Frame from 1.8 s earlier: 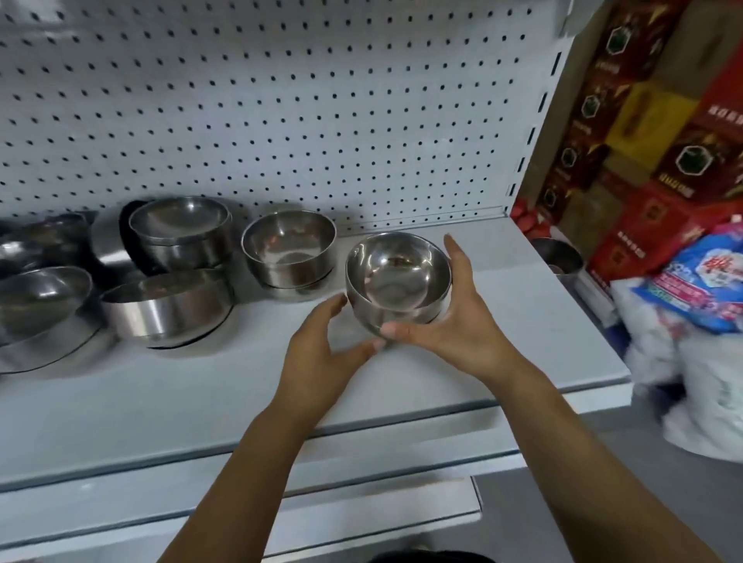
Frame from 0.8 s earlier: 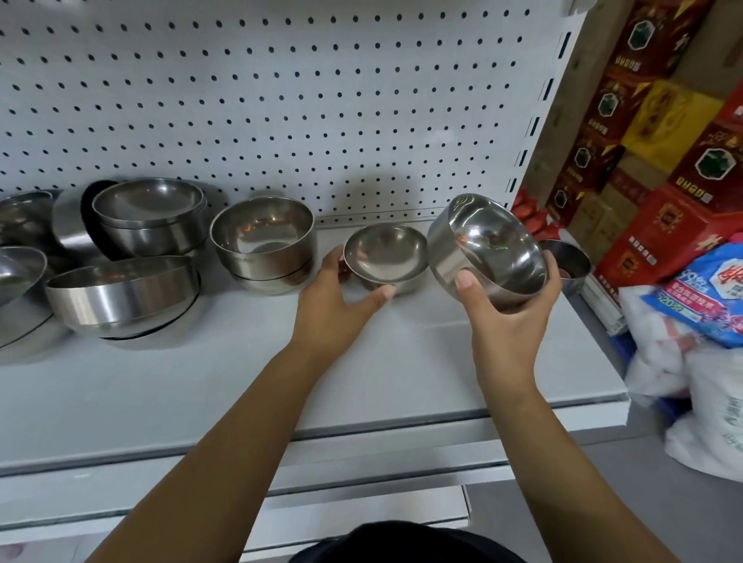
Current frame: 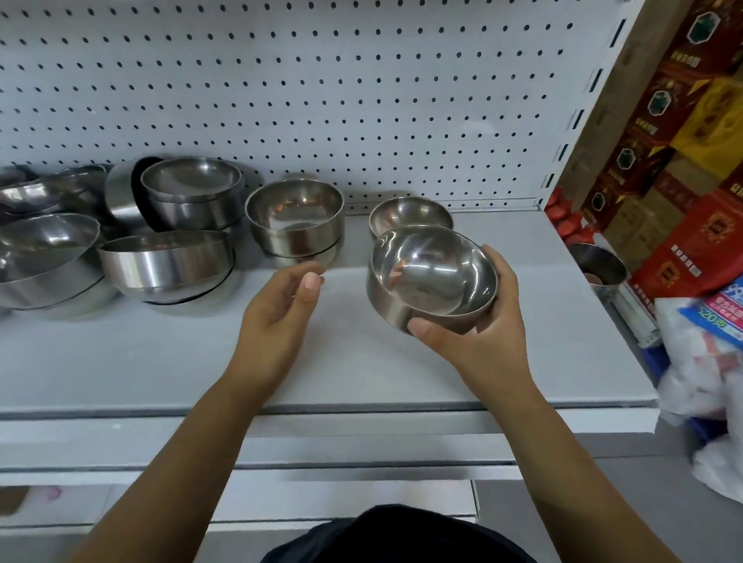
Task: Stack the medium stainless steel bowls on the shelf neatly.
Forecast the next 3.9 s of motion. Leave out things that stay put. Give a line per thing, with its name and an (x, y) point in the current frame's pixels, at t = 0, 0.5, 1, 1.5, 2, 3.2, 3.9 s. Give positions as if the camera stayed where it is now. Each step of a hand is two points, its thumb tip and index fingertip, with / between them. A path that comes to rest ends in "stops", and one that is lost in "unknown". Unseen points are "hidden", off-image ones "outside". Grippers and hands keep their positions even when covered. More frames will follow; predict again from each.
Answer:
medium stainless steel bowl: (432, 281) (357, 296) (357, 296) (358, 295) (358, 296) (359, 328) (360, 329)
medium stainless steel bowl: (295, 216) (295, 216) (295, 216) (301, 210) (300, 192) (359, 279) (354, 282)
left hand: (307, 277)/(320, 271) (247, 275)/(252, 278) (266, 257)/(252, 253) (322, 236)/(309, 231) (296, 209)/(299, 211) (342, 314)/(343, 306) (317, 298)/(320, 278)
right hand: (406, 335)/(462, 245) (344, 355)/(386, 256) (340, 357)/(403, 242) (347, 353)/(399, 243) (349, 353)/(402, 242) (351, 352)/(382, 259) (347, 352)/(393, 258)

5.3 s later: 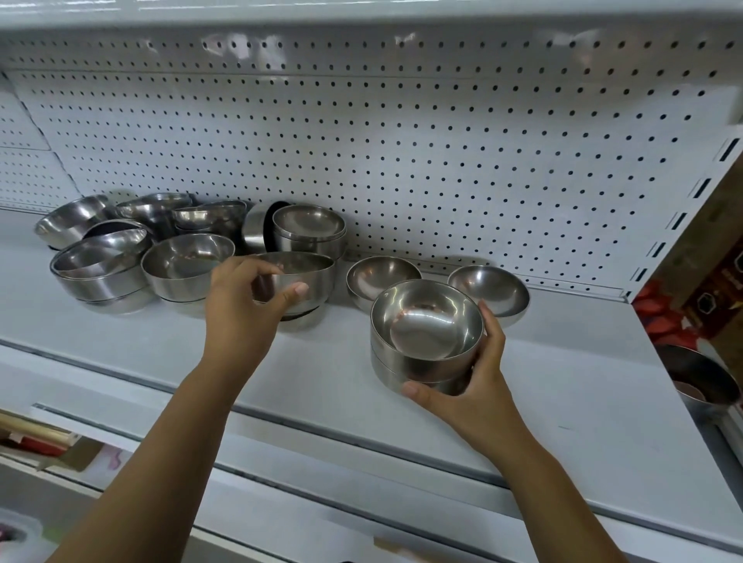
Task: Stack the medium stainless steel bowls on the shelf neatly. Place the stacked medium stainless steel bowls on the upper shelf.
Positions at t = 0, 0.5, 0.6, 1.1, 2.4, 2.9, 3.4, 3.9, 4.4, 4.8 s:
medium stainless steel bowl: (423, 371) (422, 374) (421, 376) (422, 374) (526, 549) outside hidden hidden hidden hidden
medium stainless steel bowl: (426, 330) (425, 335) (426, 342) (425, 358) (550, 527) outside hidden hidden hidden hidden
medium stainless steel bowl: (293, 281) (396, 264) (424, 274) (436, 304) (625, 469) hidden hidden hidden hidden hidden
left hand: (303, 287)/(282, 283) (383, 285)/(364, 272) (412, 301)/(390, 289) (424, 343)/(406, 324) (542, 506)/(600, 402) unknown
right hand: (404, 396)/(473, 299) (404, 394)/(472, 299) (404, 392)/(471, 300) (405, 387)/(468, 303) (530, 562)/(690, 503) unknown

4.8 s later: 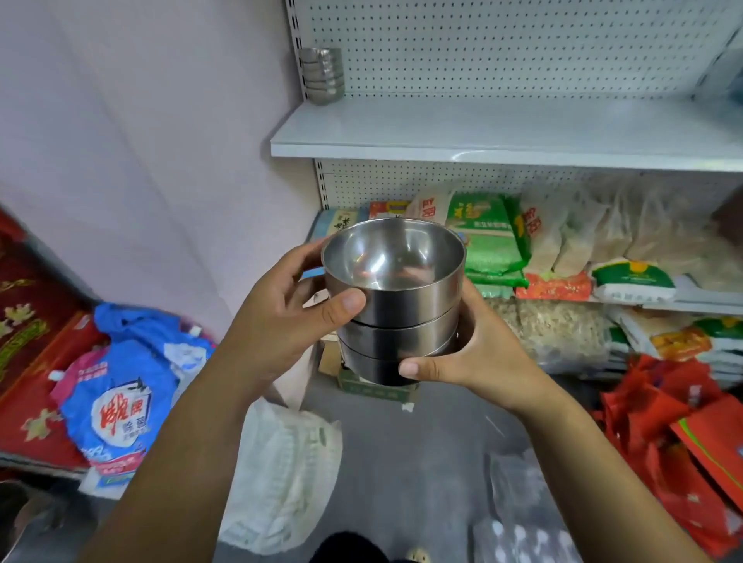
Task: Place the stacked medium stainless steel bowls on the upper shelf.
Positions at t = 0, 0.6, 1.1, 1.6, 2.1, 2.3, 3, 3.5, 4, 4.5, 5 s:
medium stainless steel bowl: (391, 366) (418, 169) (497, 113) (558, 92) (553, 90) (554, 91) (556, 87) (546, 87) (546, 87) hidden hidden
medium stainless steel bowl: (397, 339) (422, 148) (506, 96) (564, 77) (560, 77) (560, 78) (562, 74) (550, 72) (550, 72) hidden hidden
medium stainless steel bowl: (394, 270) (428, 115) (523, 68) (573, 53) (564, 55) (563, 56) (566, 52) (553, 52) (553, 52) hidden hidden
left hand: (359, 301)/(346, 241) (405, 109)/(392, 88) (501, 63)/(498, 47) (560, 60)/(554, 41) (553, 66)/(548, 50) (553, 68)/(548, 50) (548, 67)/(549, 41) (536, 74)/(536, 44) (484, 126)/(470, 104) (392, 265)/(357, 255) (352, 427)/(303, 459)
right hand: (401, 367)/(417, 271) (424, 181)/(442, 141) (499, 123)/(535, 94) (552, 101)/(581, 73) (545, 96)/(571, 72) (542, 98)/(571, 73) (551, 92)/(575, 78) (547, 92)/(565, 80) (516, 128)/(521, 107) (418, 236)/(401, 212) (341, 364)/(300, 360)

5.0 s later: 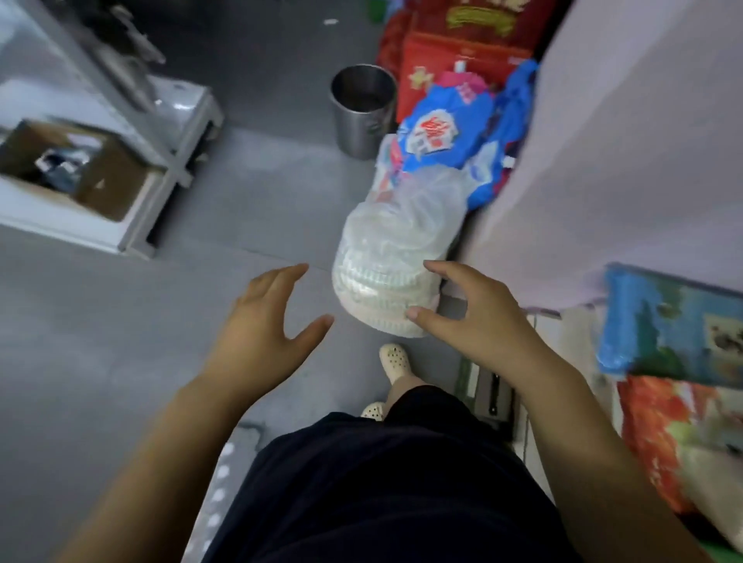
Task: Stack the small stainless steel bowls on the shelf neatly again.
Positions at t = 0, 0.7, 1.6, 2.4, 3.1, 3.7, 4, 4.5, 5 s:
left hand: (329, 319)/(304, 265) (195, 323)/(137, 318) outside outside outside outside outside outside outside
right hand: (408, 308)/(422, 257) (259, 217)/(240, 192) outside outside outside outside outside outside outside

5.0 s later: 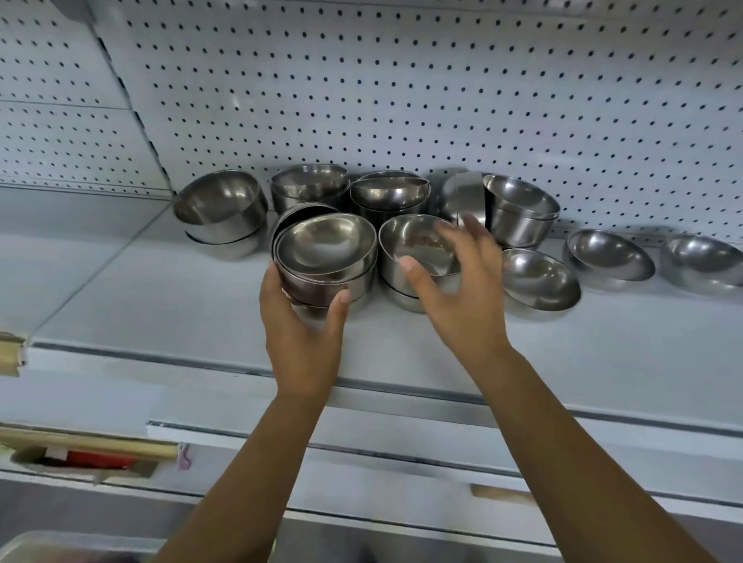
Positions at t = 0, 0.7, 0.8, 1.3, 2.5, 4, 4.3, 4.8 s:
small shallow steel bowl: (704, 262) (704, 262) (704, 262) (704, 262) (704, 262) (692, 307) (687, 317) (682, 322)
small shallow steel bowl: (326, 245) (324, 246) (327, 240) (407, 255) (657, 335) (655, 354) (663, 361) (669, 363)
left hand: (341, 289)/(277, 260) (317, 290)/(275, 263) (317, 290)/(274, 264) (357, 304)/(315, 274) (665, 383)/(615, 337) (628, 332)/(595, 309) (638, 338)/(614, 319) (618, 342)/(610, 319)
right hand: (402, 264)/(428, 230) (350, 265)/(359, 265) (354, 255)/(365, 258) (443, 289)/(452, 278) (727, 359)/(716, 326) (699, 356)/(699, 314) (698, 363)/(698, 315) (706, 370)/(721, 296)

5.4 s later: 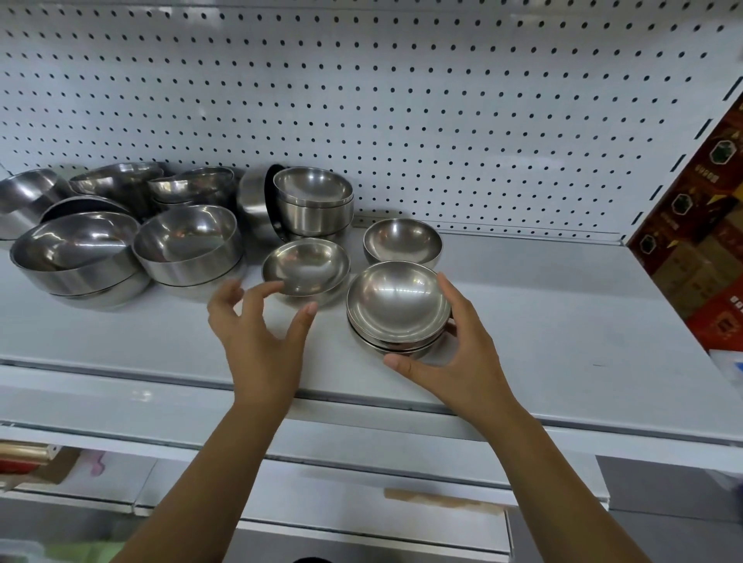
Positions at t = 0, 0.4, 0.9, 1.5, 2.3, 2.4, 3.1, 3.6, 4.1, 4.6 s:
small shallow steel bowl: (398, 304) (399, 304) (401, 309) (400, 329) (451, 303) (452, 303) (448, 301) (446, 305) (449, 308) (447, 312)
small shallow steel bowl: (403, 243) (403, 243) (403, 243) (403, 243) (403, 243) (399, 239) (395, 214) (455, 219) (460, 255) (456, 256)
small shallow steel bowl: (305, 269) (305, 272) (368, 246) (399, 287) (453, 271) (454, 271) (451, 269) (448, 280) (447, 294) (446, 296)
small shallow steel bowl: (397, 347) (398, 347) (397, 346) (399, 344) (448, 321) (449, 322) (445, 318) (442, 321) stops
left hand: (314, 309)/(289, 290) (309, 297)/(294, 290) (349, 283)/(335, 271) (379, 325)/(368, 302) (379, 268)/(371, 240) (386, 270)/(379, 242) (382, 238)/(374, 239) (415, 242)/(413, 230) (426, 280)/(421, 269) (419, 281)/(409, 242)
right hand: (389, 363)/(433, 276) (390, 363)/(434, 276) (388, 362)/(444, 271) (388, 362)/(451, 264) (425, 330)/(498, 267) (426, 330)/(499, 267) (427, 329)/(497, 266) (423, 330)/(496, 264) (425, 333)/(493, 267) (418, 334)/(495, 263)

